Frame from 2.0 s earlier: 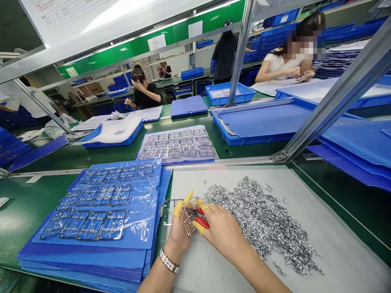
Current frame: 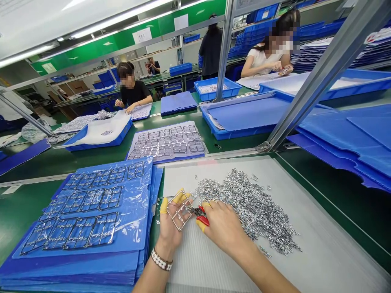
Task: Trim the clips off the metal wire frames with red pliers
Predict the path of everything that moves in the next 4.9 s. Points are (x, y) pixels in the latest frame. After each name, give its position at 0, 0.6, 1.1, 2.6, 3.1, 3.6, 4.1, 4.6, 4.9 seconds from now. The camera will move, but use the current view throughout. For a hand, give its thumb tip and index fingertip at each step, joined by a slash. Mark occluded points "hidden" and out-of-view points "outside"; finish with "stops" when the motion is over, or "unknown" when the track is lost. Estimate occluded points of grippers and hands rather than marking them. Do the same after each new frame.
red-handled pliers: (201, 215) (198, 213) (193, 220) hidden (219, 227) (220, 218) (203, 220) (193, 217) (190, 217)
metal wire frame: (180, 212) (180, 212) (179, 211) (166, 207) stops
metal wire frame: (136, 170) (136, 170) (136, 170) (136, 170) (134, 170) (132, 170) (184, 215) (181, 212) (178, 213)
left hand: (168, 195)/(183, 191) (169, 197)/(181, 191) (164, 196)/(176, 189) (155, 192)/(153, 171) (140, 176)/(142, 158) (132, 172)/(128, 153) (171, 195)/(183, 186) (168, 194)/(183, 186) (166, 195)/(182, 187)
right hand: (202, 216)/(205, 211) (199, 215)/(201, 210) (195, 221)/(198, 216) unknown

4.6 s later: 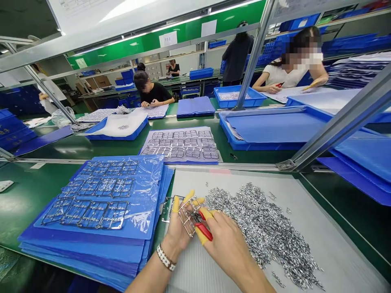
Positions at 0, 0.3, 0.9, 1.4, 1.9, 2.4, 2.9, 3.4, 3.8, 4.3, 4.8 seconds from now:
red-handled pliers: (202, 224) (198, 223) (206, 223) (206, 217) (208, 217) (205, 218) (210, 224) (207, 224) (204, 230) (197, 230) (214, 208)
metal wire frame: (191, 216) (188, 217) (190, 217) (191, 218) (191, 219) (193, 218) (192, 217) (191, 216) (189, 214) (187, 214) (204, 228)
left hand: (179, 195)/(193, 190) (177, 196)/(193, 191) (177, 198)/(194, 194) (179, 199)/(198, 198) (179, 199)/(198, 198) (181, 199)/(198, 199) (177, 197)/(195, 197) (176, 198)/(194, 197) (173, 196)/(191, 194) (172, 196)/(189, 193) (210, 242)/(204, 207)
right hand: (205, 225)/(201, 214) (203, 225)/(197, 213) (212, 226)/(205, 210) (210, 220)/(207, 211) (210, 220)/(207, 211) (212, 221)/(209, 213) (214, 227)/(213, 220) (213, 227)/(212, 222) (209, 231)/(208, 224) (205, 234)/(201, 226) (206, 207)/(207, 207)

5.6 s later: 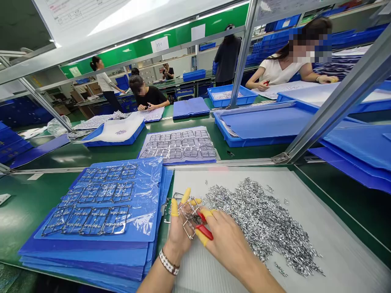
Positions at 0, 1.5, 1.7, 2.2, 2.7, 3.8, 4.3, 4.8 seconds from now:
red-handled pliers: (202, 225) (204, 223) (203, 223) (203, 224) (200, 223) (195, 224) (194, 224) (206, 215)
left hand: (177, 199)/(190, 192) (181, 200)/(196, 196) (181, 200)/(197, 196) (181, 201)/(197, 197) (179, 199)/(194, 194) (172, 203)/(180, 192) (173, 205)/(183, 193) (176, 202)/(195, 196)
right hand: (202, 228)/(198, 216) (204, 225)/(204, 220) (207, 225)/(204, 216) (208, 225)/(205, 216) (204, 223)/(201, 212) (201, 226)/(197, 218) (203, 226)/(199, 220) (210, 216)/(209, 211)

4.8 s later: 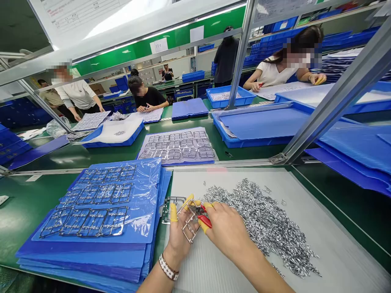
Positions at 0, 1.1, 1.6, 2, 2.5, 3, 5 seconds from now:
red-handled pliers: (203, 216) (208, 224) (205, 222) (205, 222) (204, 222) (198, 231) hidden
metal wire frame: (191, 222) (190, 222) (189, 220) (188, 220) (187, 219) (188, 220) (175, 209)
left hand: (174, 202)/(192, 196) (173, 200)/(189, 195) (173, 202)/(188, 195) (173, 200)/(188, 195) (171, 200)/(187, 195) (169, 200)/(186, 195) (120, 238)/(129, 204)
right hand: (207, 216)/(206, 212) (211, 226)/(211, 222) (209, 225)/(209, 221) (208, 224)/(209, 220) (210, 224)/(209, 221) (202, 232)/(202, 227) unknown

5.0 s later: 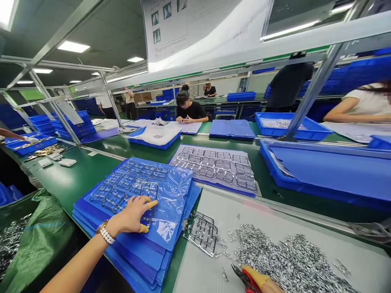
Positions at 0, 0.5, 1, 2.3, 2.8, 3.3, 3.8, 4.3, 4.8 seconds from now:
red-handled pliers: hidden hidden outside (237, 260) (240, 261) (241, 262) (248, 260) (247, 261) (246, 267)
metal wire frame: (143, 213) (145, 203) (221, 256) (231, 253) (231, 253) (233, 254) (236, 255) (238, 258) (232, 251)
left hand: (145, 230)/(159, 202) (151, 222)/(156, 193) (201, 221)/(222, 221) (218, 224)/(233, 224) (220, 227)/(234, 226) (218, 225)/(233, 228) (220, 227)/(240, 236) (222, 229)/(239, 237) (212, 222)/(231, 226)

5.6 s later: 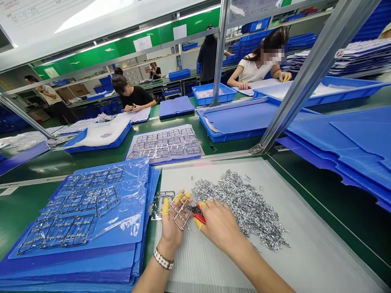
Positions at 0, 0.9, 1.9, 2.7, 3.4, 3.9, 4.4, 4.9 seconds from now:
red-handled pliers: (198, 214) (190, 221) (183, 235) (191, 214) (198, 208) (198, 207) (199, 213) (197, 214)
right hand: (200, 215)/(201, 212) (194, 223)/(193, 218) (192, 231)/(180, 229) (189, 218)/(190, 211) (198, 210)/(199, 204) (200, 210)/(201, 204) (201, 216)/(203, 212) (201, 216)/(202, 213)

